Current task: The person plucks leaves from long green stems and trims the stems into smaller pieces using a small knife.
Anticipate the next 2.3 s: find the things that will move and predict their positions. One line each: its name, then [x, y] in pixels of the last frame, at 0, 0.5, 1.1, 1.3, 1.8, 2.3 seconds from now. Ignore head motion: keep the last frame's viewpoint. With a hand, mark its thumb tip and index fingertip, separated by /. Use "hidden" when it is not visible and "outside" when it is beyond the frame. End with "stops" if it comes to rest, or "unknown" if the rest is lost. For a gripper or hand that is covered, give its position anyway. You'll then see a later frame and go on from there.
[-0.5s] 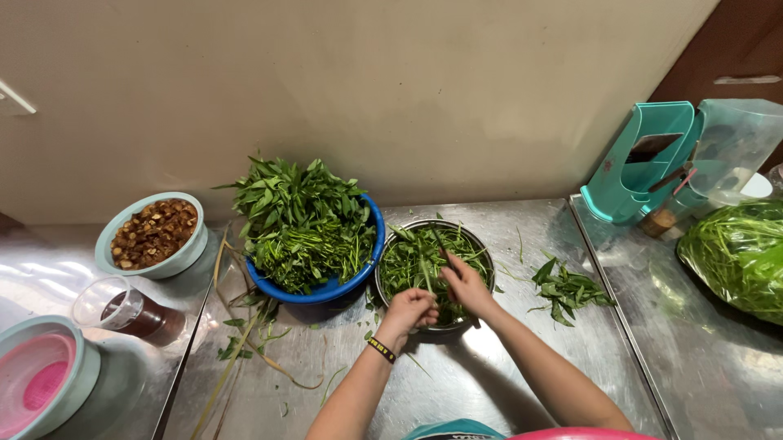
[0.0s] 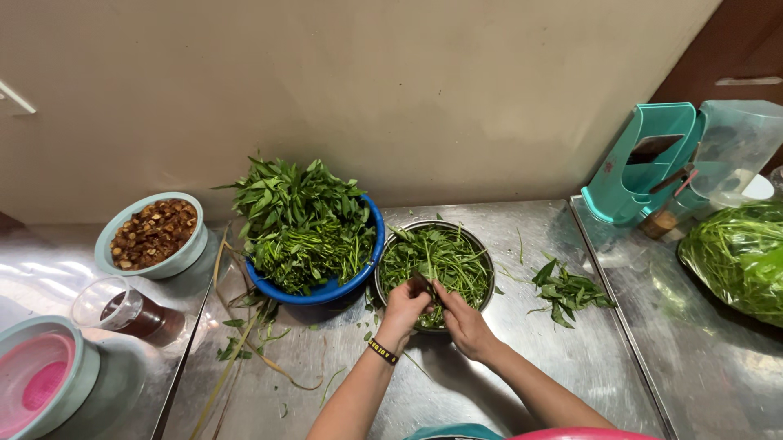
small knife: [434, 298] [439, 296] [474, 288] [465, 284] [459, 309] [450, 307]
green leafy stem: hidden hidden hidden hidden [392, 245] [440, 260]
left hand: [430, 294]/[433, 287] [433, 313]/[424, 277] [355, 261]/[353, 263] [355, 263]/[353, 263] [388, 249]/[390, 251] [435, 258]/[434, 262]
right hand: [448, 315]/[437, 281] [442, 286]/[431, 275] [456, 272]/[458, 259] [462, 274]/[450, 268] [456, 296]/[446, 275] [460, 329]/[455, 289]

